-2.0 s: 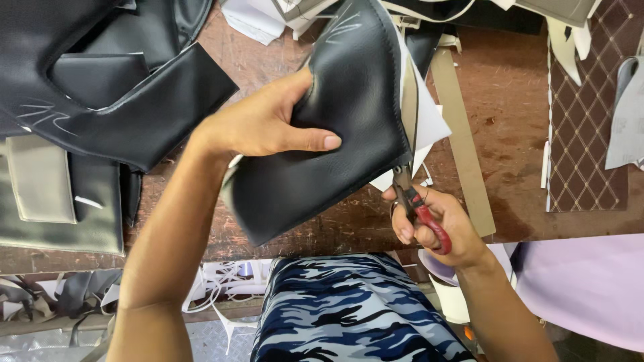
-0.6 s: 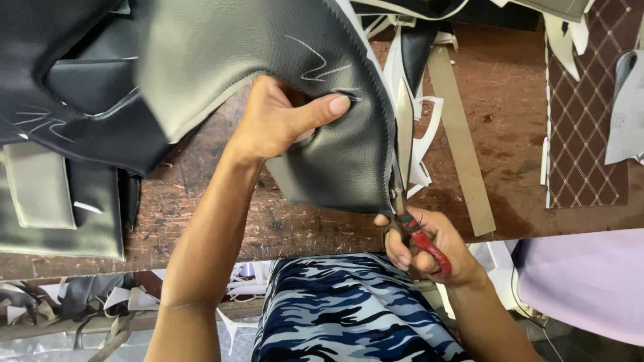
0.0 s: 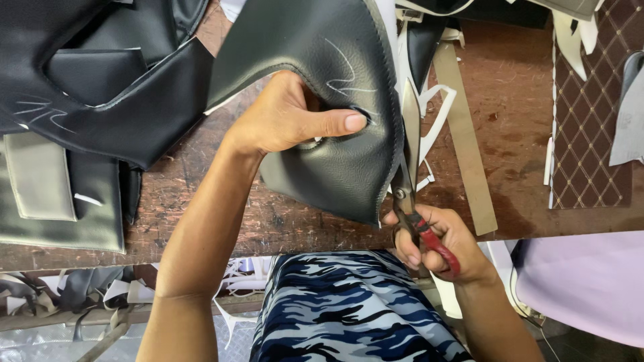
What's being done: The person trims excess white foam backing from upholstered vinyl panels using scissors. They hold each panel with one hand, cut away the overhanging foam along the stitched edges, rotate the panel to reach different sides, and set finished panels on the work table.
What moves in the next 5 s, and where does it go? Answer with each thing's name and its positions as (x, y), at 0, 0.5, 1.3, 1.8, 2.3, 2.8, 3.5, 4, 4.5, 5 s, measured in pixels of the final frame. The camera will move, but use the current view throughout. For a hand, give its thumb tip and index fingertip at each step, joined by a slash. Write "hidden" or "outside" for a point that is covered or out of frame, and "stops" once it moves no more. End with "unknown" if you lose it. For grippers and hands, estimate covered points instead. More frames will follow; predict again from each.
red-handled scissors: (404, 193) (406, 191) (396, 187) (396, 185) (404, 184) (395, 187) (393, 187) (408, 216) (404, 215) (406, 208)
black vinyl panel: (327, 80) (338, 89) (304, 56) (309, 59) (320, 67) (313, 49) (309, 62) (319, 77) (315, 77) (321, 98)
wide white foam offcut: hidden hidden hidden hidden (426, 48) (417, 51) (428, 56) (431, 115) (430, 109) (423, 133)
left hand: (358, 123)/(350, 114) (362, 145)/(371, 105) (358, 105)/(357, 92) (365, 111)/(363, 98) (366, 136)/(364, 114) (350, 101)/(350, 75) (341, 95)/(350, 71) (375, 126)/(374, 109) (364, 123)/(361, 101) (355, 147)/(353, 123)
right hand: (436, 265)/(389, 221) (429, 260)/(386, 219) (420, 257)/(375, 211) (417, 256)/(381, 213) (426, 255)/(387, 210) (416, 254)/(383, 211) (407, 247)/(375, 203) (408, 238)/(376, 200) (401, 239)/(371, 198) (400, 218)/(375, 180)

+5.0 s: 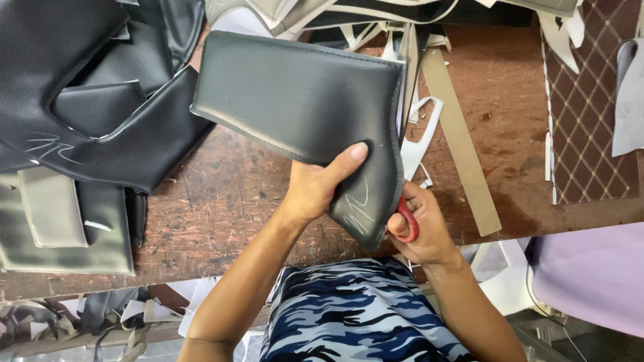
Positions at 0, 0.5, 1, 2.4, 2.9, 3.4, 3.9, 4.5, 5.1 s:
red-handled scissors: (404, 211) (417, 149) (425, 150) (471, 146) (453, 149) (384, 156) stops
black vinyl panel: (312, 111) (169, 35) outside outside outside hidden hidden hidden hidden
grey vinyl panel with rounded end: hidden (271, 1) (271, 1) (271, 1) outside (355, 11) (354, 20) (347, 33) (348, 47)
wide white foam offcut: (418, 136) (364, 151) (364, 151) hidden hidden hidden hidden hidden hidden
right hand: (398, 222)/(372, 186) (408, 189)/(399, 168) (410, 196)/(405, 173) (459, 188)/(447, 165) (443, 186)/(430, 167) (394, 199)/(369, 178) (397, 199)/(370, 180) (399, 193)/(372, 177) (398, 183)/(368, 169)

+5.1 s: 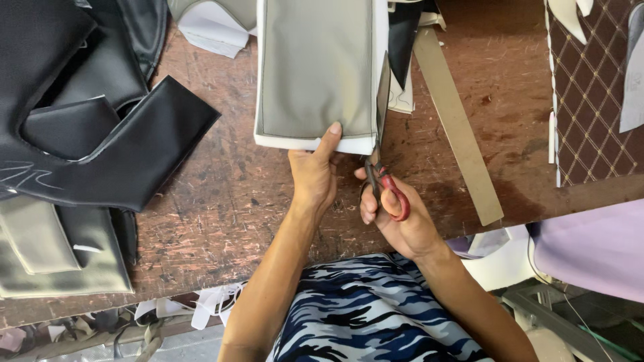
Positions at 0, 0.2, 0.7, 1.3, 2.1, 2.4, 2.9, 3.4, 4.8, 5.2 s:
red-handled scissors: (376, 161) (372, 163) (380, 167) (388, 166) (405, 151) (410, 146) (428, 132) (436, 147) (431, 177) (419, 180)
grey vinyl panel with rounded end: (318, 68) (318, 69) (328, 81) (339, 96) (352, 110) (355, 110) (356, 99) (334, 94) (264, 83) (250, 62)
left hand: (336, 129)/(330, 117) (334, 132)/(326, 118) (338, 158)/(328, 140) (339, 179)/(331, 161) (340, 201)/(333, 181) (335, 203)/(328, 183) (324, 197)/(320, 179) (270, 181)/(264, 152) (164, 146)/(169, 109) (122, 100)/(137, 63)
right hand: (391, 195)/(360, 175) (382, 199)/(357, 179) (386, 193)/(367, 189) (392, 183)/(367, 172) (413, 172)/(385, 156) (417, 176)/(395, 171) (434, 193)/(402, 159) (451, 214)/(410, 171) (447, 252)/(407, 201) (432, 251)/(398, 203)

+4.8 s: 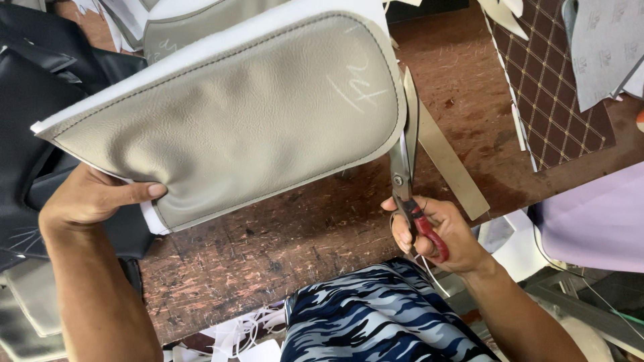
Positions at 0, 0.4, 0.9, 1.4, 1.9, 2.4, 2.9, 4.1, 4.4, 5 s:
red-handled scissors: (401, 181) (392, 185) (400, 175) (395, 179) (373, 176) (384, 181) (389, 191) (383, 198) (391, 192) (395, 172)
grey vinyl panel with rounded end: (241, 121) (224, 105) (241, 109) (239, 111) (269, 89) (218, 93) (235, 98) (278, 117) (296, 125) (316, 126)
left hand: (157, 192)/(158, 157) (112, 157)/(123, 123) (127, 134)/(132, 91) (111, 120)/(127, 92) (258, 134)/(262, 104) (257, 131)/(240, 101) (259, 137)/(248, 109) (283, 164)/(284, 131) (298, 184)/(300, 154) (304, 173)/(301, 145)
right hand: (427, 249)/(386, 207) (414, 250)/(379, 211) (432, 242)/(378, 198) (418, 243)/(381, 202) (389, 239)/(362, 200) (410, 243)/(372, 203) (413, 252)/(379, 213) (405, 250)/(381, 231) (405, 245)/(376, 216) (410, 227)/(373, 195)

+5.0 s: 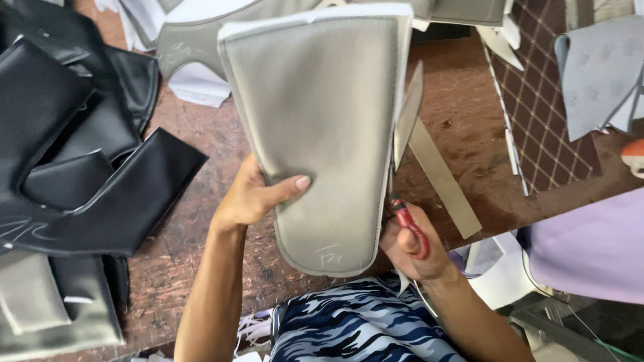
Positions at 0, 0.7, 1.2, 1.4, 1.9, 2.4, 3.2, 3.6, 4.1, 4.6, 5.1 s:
red-handled scissors: (394, 186) (392, 181) (382, 172) (392, 169) (388, 162) (390, 195) (386, 200) (384, 205) (390, 217) (389, 219) (379, 204)
grey vinyl panel with rounded end: (320, 136) (319, 158) (303, 149) (312, 165) (312, 159) (259, 137) (261, 148) (275, 164) (293, 190) (297, 216) (277, 231)
long white foam strip: hidden hidden hidden hidden hidden (367, 212) (367, 225) (370, 236) (380, 259) (388, 276) (347, 202)
left hand: (305, 181)/(304, 154) (302, 197)/(302, 166) (289, 196)/(292, 173) (293, 206)/(297, 184) (284, 205)/(289, 177) (220, 172)/(224, 144) (220, 177)/(233, 149) (234, 186)/(247, 168) (251, 203)/(265, 188) (261, 218)/(275, 207) (232, 238)/(251, 216)
right hand: (407, 241)/(372, 207) (395, 227)/(369, 202) (407, 233)/(363, 200) (406, 221)/(370, 182) (397, 228)/(376, 199) (442, 246)/(383, 221) (419, 247)/(388, 225) (427, 254)/(382, 230) (425, 261)/(388, 242) (420, 264)/(381, 239) (411, 251)/(374, 228)

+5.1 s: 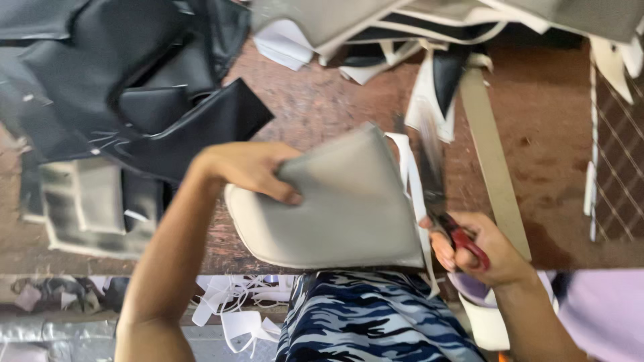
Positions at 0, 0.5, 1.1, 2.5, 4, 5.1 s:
red-handled scissors: (439, 206) (443, 196) (470, 187) (611, 204) (504, 203) (516, 215)
angular grey vinyl panel: (327, 18) (327, 18) (327, 18) outside (376, 96) (400, 136)
long white foam strip: (415, 191) (415, 191) (321, 207) hidden hidden hidden
left hand: (290, 202)/(309, 186) (146, 28)/outside (342, 248)/(348, 220) (367, 10)/outside (366, 117)/(361, 104) (390, 164)/(372, 143)
right hand: (464, 262)/(424, 230) (468, 256)/(429, 223) (484, 243)/(448, 214) (609, 251)/(573, 219) (542, 238)/(485, 219) (556, 267)/(487, 228)

